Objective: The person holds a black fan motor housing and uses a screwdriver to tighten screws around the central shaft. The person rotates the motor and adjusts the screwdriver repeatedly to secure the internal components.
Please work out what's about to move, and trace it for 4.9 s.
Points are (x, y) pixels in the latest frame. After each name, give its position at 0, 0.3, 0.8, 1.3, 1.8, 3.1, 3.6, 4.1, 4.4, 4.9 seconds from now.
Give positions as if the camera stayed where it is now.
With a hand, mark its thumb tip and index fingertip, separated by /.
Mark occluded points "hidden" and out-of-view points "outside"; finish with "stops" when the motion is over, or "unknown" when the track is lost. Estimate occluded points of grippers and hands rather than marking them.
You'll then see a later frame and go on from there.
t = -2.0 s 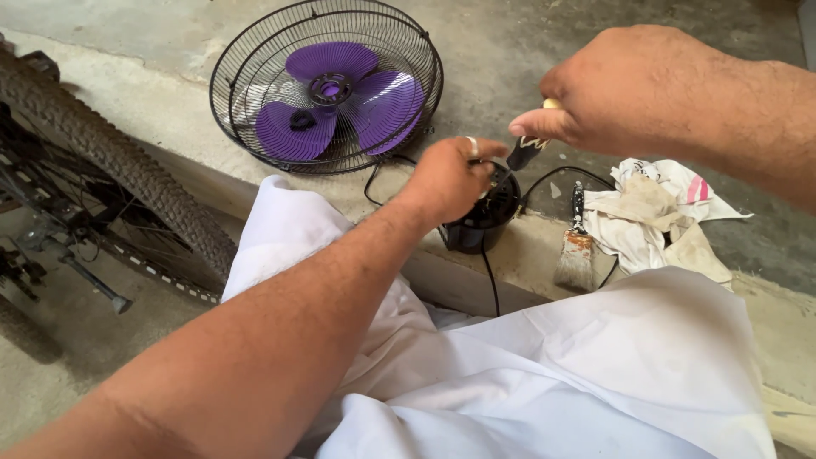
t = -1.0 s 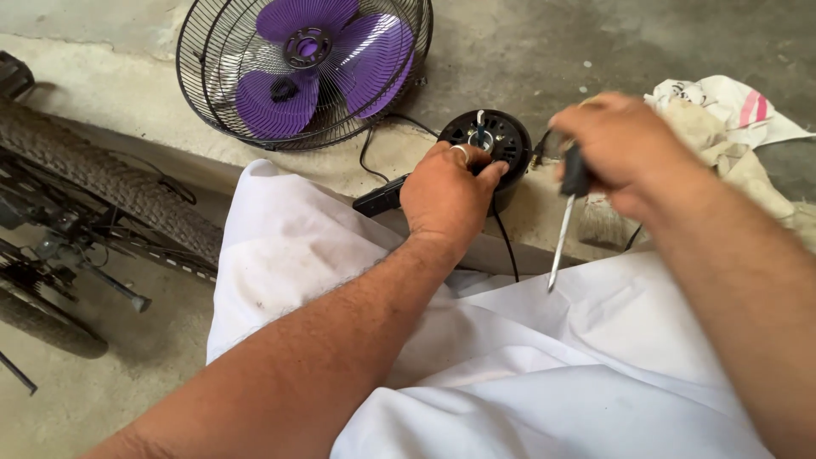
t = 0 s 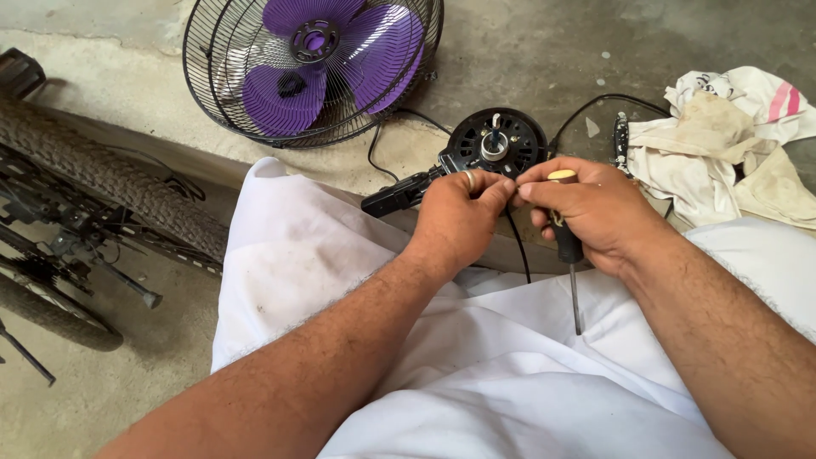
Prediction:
black fan motor housing: (496, 152) (496, 152) (493, 163) (483, 168) (482, 172) (498, 148) (498, 148) (504, 153) (512, 152) (510, 149)
black and yellow screwdriver: (570, 254) (576, 243) (573, 245) (573, 251) (570, 254) (556, 263) (557, 260) (595, 205) (588, 186) (592, 178)
small metal screw: (515, 189) (544, 177) hidden hidden hidden hidden hidden hidden hidden hidden
left hand: (509, 184)/(509, 192) (454, 178)/(415, 147) (475, 228)/(434, 120) (472, 238)/(432, 114) (462, 236)/(434, 126) (513, 208)/(455, 128) (516, 207)/(457, 129) (519, 213)/(464, 132) (518, 210)/(472, 132) (517, 207)/(474, 129)
right hand: (525, 189)/(520, 184) (556, 173)/(551, 167) (553, 181)/(553, 149) (531, 196)/(528, 141) (533, 197)/(532, 146) (515, 212)/(541, 142) (513, 211)/(536, 138) (542, 161)/(544, 155) (547, 161)/(551, 155) (546, 155)/(553, 150)

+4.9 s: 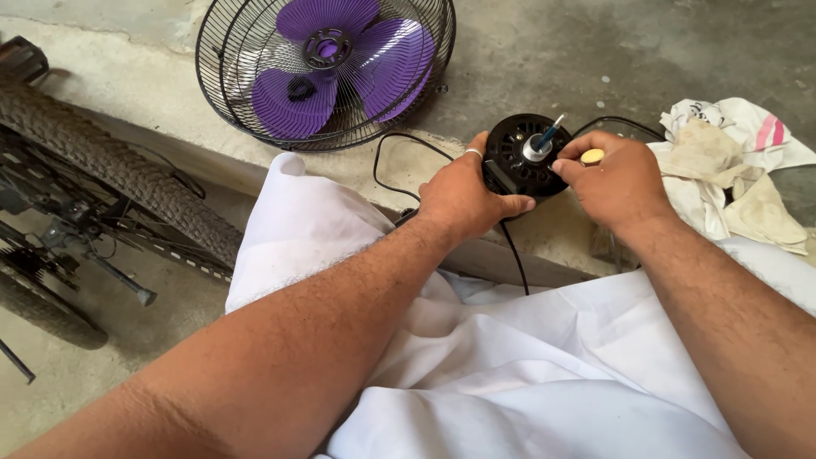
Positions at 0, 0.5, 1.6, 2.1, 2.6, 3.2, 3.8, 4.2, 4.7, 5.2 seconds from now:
black and yellow screwdriver: (599, 191) (582, 177) (605, 213) (607, 214) (612, 212) (619, 208) (615, 208) (614, 204) (640, 116) (631, 89)
right hand: (558, 167)/(564, 163) (554, 168)/(559, 162) (557, 166)/(560, 162) (555, 168)/(557, 165) (558, 164)/(559, 163) (563, 161)/(565, 160) (559, 161)/(564, 159) (558, 159)/(567, 157) (661, 55)/(656, 41) (680, 4)/(672, 1)

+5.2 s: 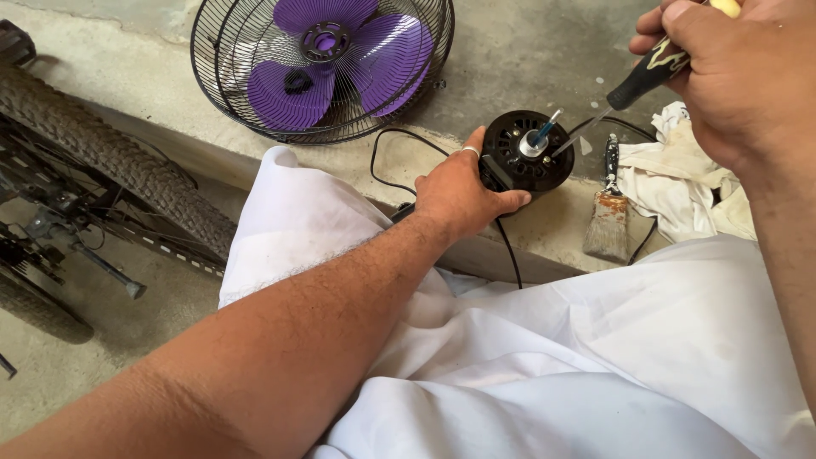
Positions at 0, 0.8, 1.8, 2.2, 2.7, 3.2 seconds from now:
black and yellow screwdriver: (627, 92) (618, 91) (593, 103) (569, 121) (661, 101) (655, 112)
left hand: (526, 205)/(495, 138) (524, 205)/(492, 135) (526, 205)/(493, 136) (523, 204)/(492, 139) (538, 192)/(477, 123) (542, 170)/(483, 112)
right hand: (677, 10)/(669, 6) (662, 4)/(651, 11) (617, 80)/(608, 49) (580, 85)/(593, 65) (708, 41)/(732, 28) (706, 59)/(723, 48)

